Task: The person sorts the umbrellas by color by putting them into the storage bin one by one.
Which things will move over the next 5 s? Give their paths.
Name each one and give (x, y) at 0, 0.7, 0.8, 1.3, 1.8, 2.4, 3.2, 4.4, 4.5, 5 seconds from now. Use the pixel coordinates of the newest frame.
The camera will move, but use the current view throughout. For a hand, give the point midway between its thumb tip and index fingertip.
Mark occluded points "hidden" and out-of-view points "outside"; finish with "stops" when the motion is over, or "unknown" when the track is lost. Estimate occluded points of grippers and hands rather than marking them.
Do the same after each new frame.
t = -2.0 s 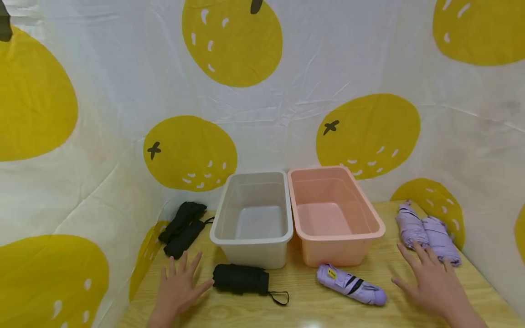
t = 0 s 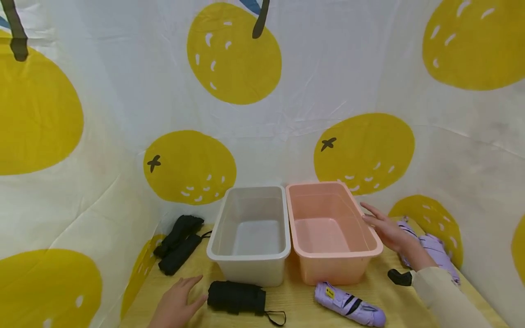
black rolled umbrella: (180, 254) (180, 254) (180, 254) (182, 246) (185, 245) (186, 244) (189, 247) (188, 224) (189, 217) (212, 196)
left hand: (203, 288) (196, 267) (194, 262) (185, 247) (182, 247) (182, 250) (185, 253) (185, 228) (187, 222) (209, 202)

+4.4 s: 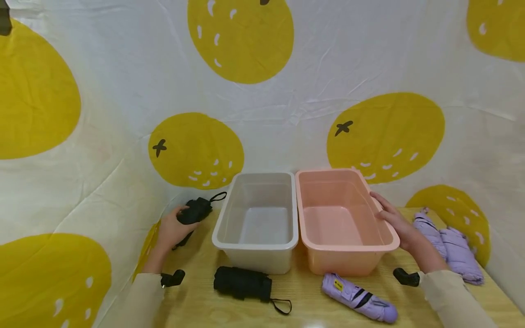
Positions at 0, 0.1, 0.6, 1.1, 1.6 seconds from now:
black rolled umbrella: (191, 216) (192, 209) (214, 189) (232, 184) (249, 183)
left hand: (191, 216) (193, 210) (215, 191) (233, 186) (250, 185)

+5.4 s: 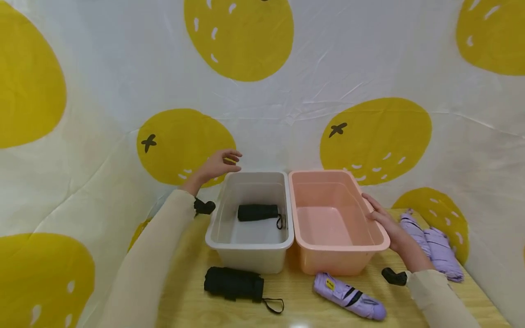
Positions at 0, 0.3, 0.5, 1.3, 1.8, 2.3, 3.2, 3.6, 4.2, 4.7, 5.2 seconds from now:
black loosely folded umbrella: hidden (177, 216) (177, 216) (175, 219) (177, 219) (179, 226) (181, 229) (180, 227) (180, 207) (195, 187) (235, 181)
left hand: (239, 163) (212, 171) (199, 181) (170, 217) (172, 225) (173, 227) (179, 229) (179, 228) (176, 209) (190, 188) (228, 182)

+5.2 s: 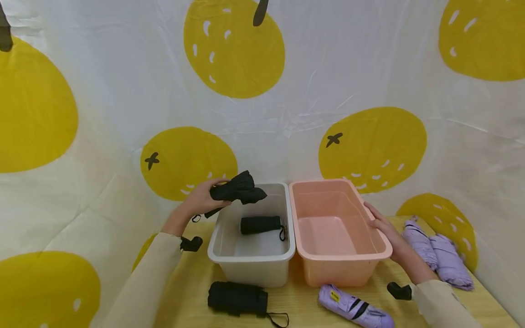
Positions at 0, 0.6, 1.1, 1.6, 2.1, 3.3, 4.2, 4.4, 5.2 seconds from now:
black loosely folded umbrella: (233, 191) (251, 191) (260, 195) (261, 201) (259, 205) (260, 217) (264, 222) (264, 222) (260, 237)
left hand: (228, 193) (247, 192) (255, 196) (259, 202) (256, 207) (259, 218) (261, 223) (261, 224) (267, 218)

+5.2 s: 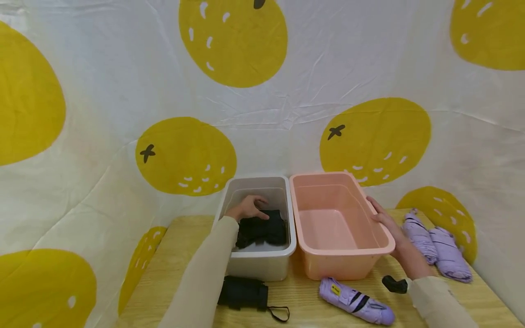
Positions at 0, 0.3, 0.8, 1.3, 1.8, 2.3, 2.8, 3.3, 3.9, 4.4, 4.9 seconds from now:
black rolled umbrella: (240, 292) (240, 292) (240, 292) (240, 292) (240, 292) (240, 295) (240, 293) (219, 300) (185, 281) (182, 263) (183, 254)
left hand: (267, 212) (271, 202) (273, 185) (270, 205) (267, 289) (256, 303) (253, 307) (228, 309) (187, 286) (182, 267) (182, 257)

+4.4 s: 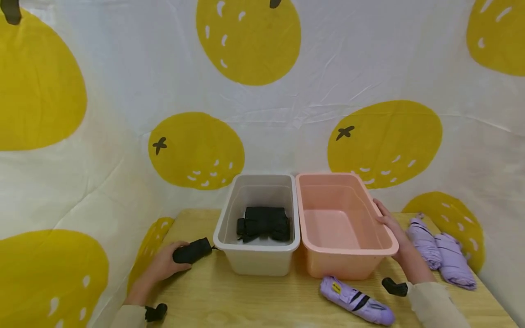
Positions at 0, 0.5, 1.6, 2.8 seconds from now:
black rolled umbrella: (187, 254) (188, 245) (183, 227) (237, 175)
left hand: (188, 258) (188, 248) (181, 231) (235, 178)

